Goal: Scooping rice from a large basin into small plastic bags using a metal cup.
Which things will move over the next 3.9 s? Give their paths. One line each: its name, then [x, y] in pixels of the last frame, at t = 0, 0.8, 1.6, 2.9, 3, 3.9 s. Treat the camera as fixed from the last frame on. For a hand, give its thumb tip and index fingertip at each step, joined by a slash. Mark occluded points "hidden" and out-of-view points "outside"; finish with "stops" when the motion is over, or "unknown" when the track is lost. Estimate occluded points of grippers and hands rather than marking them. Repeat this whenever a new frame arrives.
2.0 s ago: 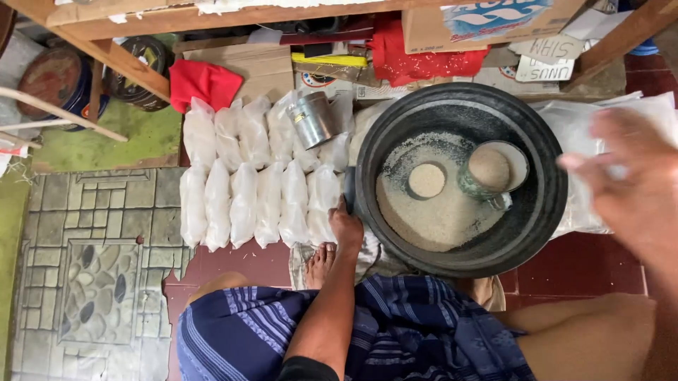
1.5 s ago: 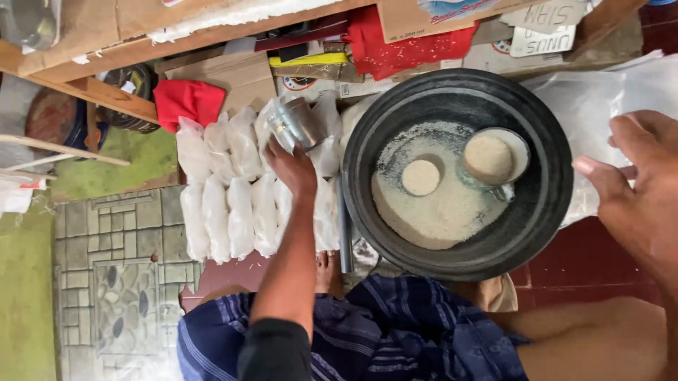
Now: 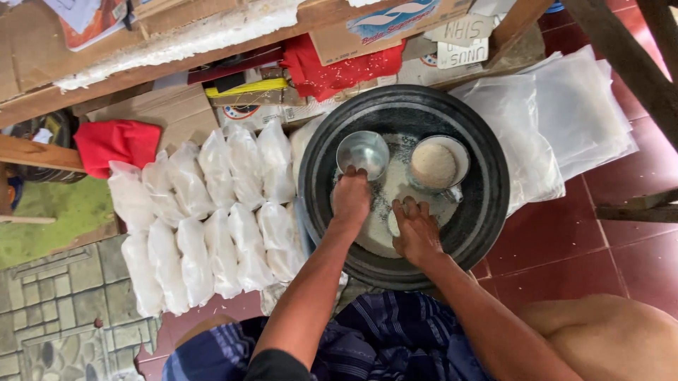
wide shiny steel cup: [362, 157] [385, 175] stops
tall dark metal cup: [400, 220] [419, 202] [416, 204] [456, 135] [453, 134] [449, 126]
left hand: [364, 185]/[362, 181] [370, 187]/[368, 179] [390, 172]/[401, 182] [331, 174]/[334, 172] [312, 182]/[318, 175] [286, 189]/[289, 173]
right hand: [398, 239]/[395, 201] [416, 223]/[418, 178] [434, 211]/[428, 196] [464, 129]/[480, 113] [460, 127]/[478, 110] [458, 124]/[474, 101]

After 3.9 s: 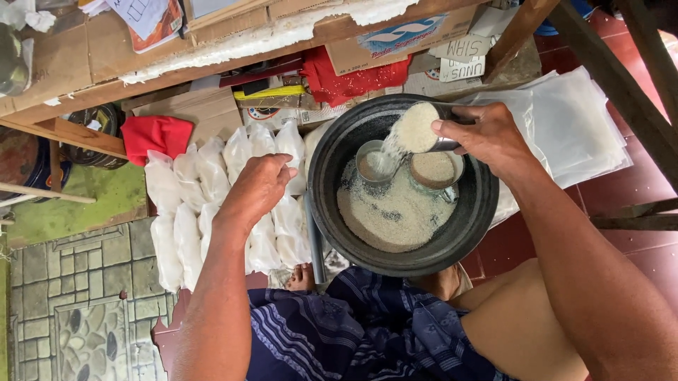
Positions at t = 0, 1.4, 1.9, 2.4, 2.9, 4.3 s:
tall dark metal cup: [429, 128] [434, 125] [433, 127] [443, 119] [439, 112] [429, 110]
left hand: [288, 173]/[292, 162] [274, 174]/[280, 161] [276, 171]/[278, 160] [273, 170]/[275, 159] [274, 172]/[275, 162] [261, 153]/[255, 146]
right hand: [436, 126]/[454, 109] [433, 130]/[450, 108] [431, 132]/[449, 107] [437, 125]/[456, 104] [428, 125]/[448, 102] [419, 131]/[434, 102]

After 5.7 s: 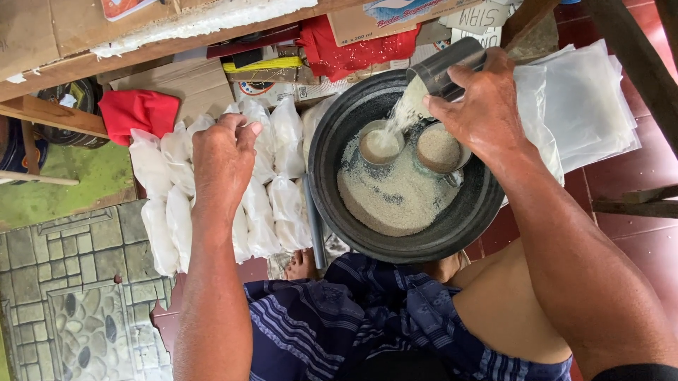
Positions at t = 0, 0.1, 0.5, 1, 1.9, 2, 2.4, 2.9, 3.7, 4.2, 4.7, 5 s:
tall dark metal cup: [446, 72] [448, 70] [446, 67] [439, 71] [441, 69] [441, 70] [431, 72] [433, 72] [422, 79] [437, 74] [479, 88] [490, 84]
left hand: [254, 128]/[246, 125] [254, 129]/[246, 125] [256, 130]/[248, 125] [259, 128]/[250, 125] [265, 130]/[255, 126] [265, 130]/[256, 126] [268, 129]/[258, 125] [270, 128]/[261, 125] [282, 119]/[273, 115] [298, 144]/[300, 147] [362, 189]/[347, 171] [367, 195]/[365, 197]
right hand: [434, 100]/[443, 71] [436, 99]/[445, 71] [434, 99]/[444, 67] [424, 106]/[437, 71] [418, 106]/[441, 75] [418, 107]/[441, 76] [413, 111]/[434, 79] [417, 111]/[436, 80] [410, 116]/[428, 88] [421, 108]/[442, 83] [461, 130]/[478, 95] [471, 125]/[493, 86]

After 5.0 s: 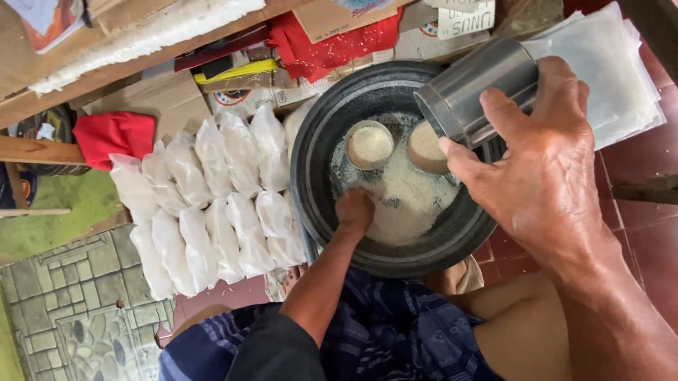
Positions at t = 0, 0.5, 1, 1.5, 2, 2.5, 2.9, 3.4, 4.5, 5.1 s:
tall dark metal cup: [477, 93] [504, 92] [526, 82] [507, 92] [410, 165] [351, 188] [363, 189] [371, 192] [372, 204] [378, 214]
green and white enamel mug: [428, 148] [428, 148] [428, 148] [428, 148] [428, 148] [428, 148] [428, 148] [440, 136] [441, 183] [447, 182]
left hand: [361, 197]/[361, 199] [394, 187]/[393, 183] [405, 172]/[405, 143] [418, 205]/[407, 175] [374, 167]/[377, 140] [338, 196]/[336, 210] [359, 195]/[357, 208] [366, 200]/[366, 214] [370, 196]/[375, 205] [359, 202]/[359, 186]
right hand: [457, 144]/[481, 96] [479, 145]/[510, 95] [494, 148]/[531, 98] [481, 144]/[500, 91] [411, 179]/[406, 146] [477, 115]/[468, 96] [481, 138]/[487, 132] [455, 157]/[455, 176] [438, 203]/[455, 202] [440, 203]/[456, 207]

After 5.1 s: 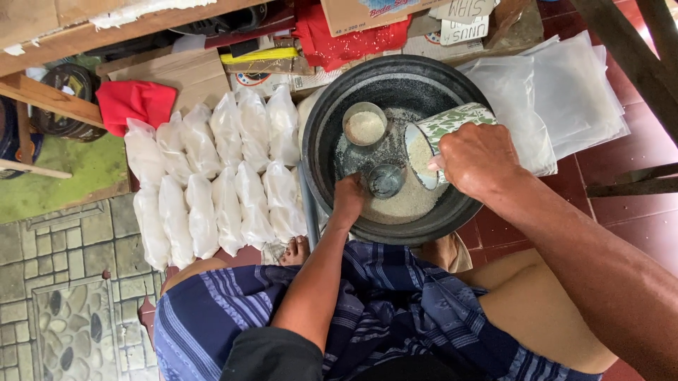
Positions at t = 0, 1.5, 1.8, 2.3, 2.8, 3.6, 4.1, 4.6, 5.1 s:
green and white enamel mug: [448, 142] [410, 179] [401, 176] [400, 166] [420, 159] [420, 156] [414, 164] [404, 164] [406, 165]
left hand: [362, 184]/[363, 171] [321, 181]/[302, 177] stops
right hand: [442, 158]/[455, 163] [444, 146]/[454, 148] [440, 145]/[450, 148] [439, 139]/[451, 148] [442, 148]/[451, 154] [448, 147]/[454, 156] [446, 151]/[447, 159] [445, 147]/[449, 158] [441, 152]/[446, 158]

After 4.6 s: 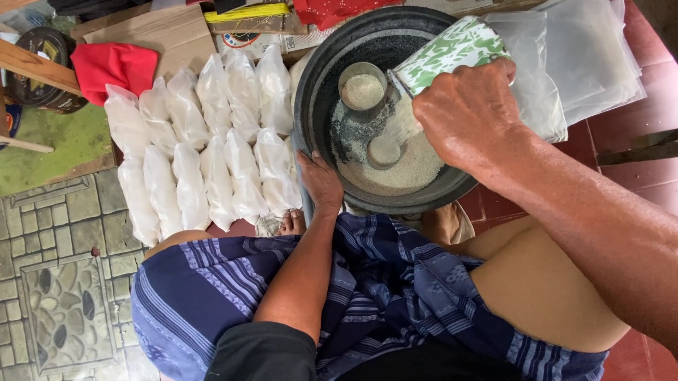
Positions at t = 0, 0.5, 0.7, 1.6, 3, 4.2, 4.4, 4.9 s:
green and white enamel mug: [449, 61] [450, 63] [445, 62] [442, 60] [436, 70] [441, 57] [450, 55] [468, 77]
left hand: [315, 154]/[300, 151] [315, 155]/[300, 151] [314, 154]/[300, 152] [315, 153]/[300, 150] [314, 152]/[300, 147] [354, 143]/[333, 124] [397, 166]/[376, 127] [392, 162]/[386, 119]
right hand: [454, 111]/[458, 123] [450, 117]/[455, 124] [446, 118]/[451, 127] [439, 121]/[443, 126] [425, 133]/[433, 139] [424, 89]/[461, 83] [430, 81]/[468, 77] [455, 106]/[472, 101]

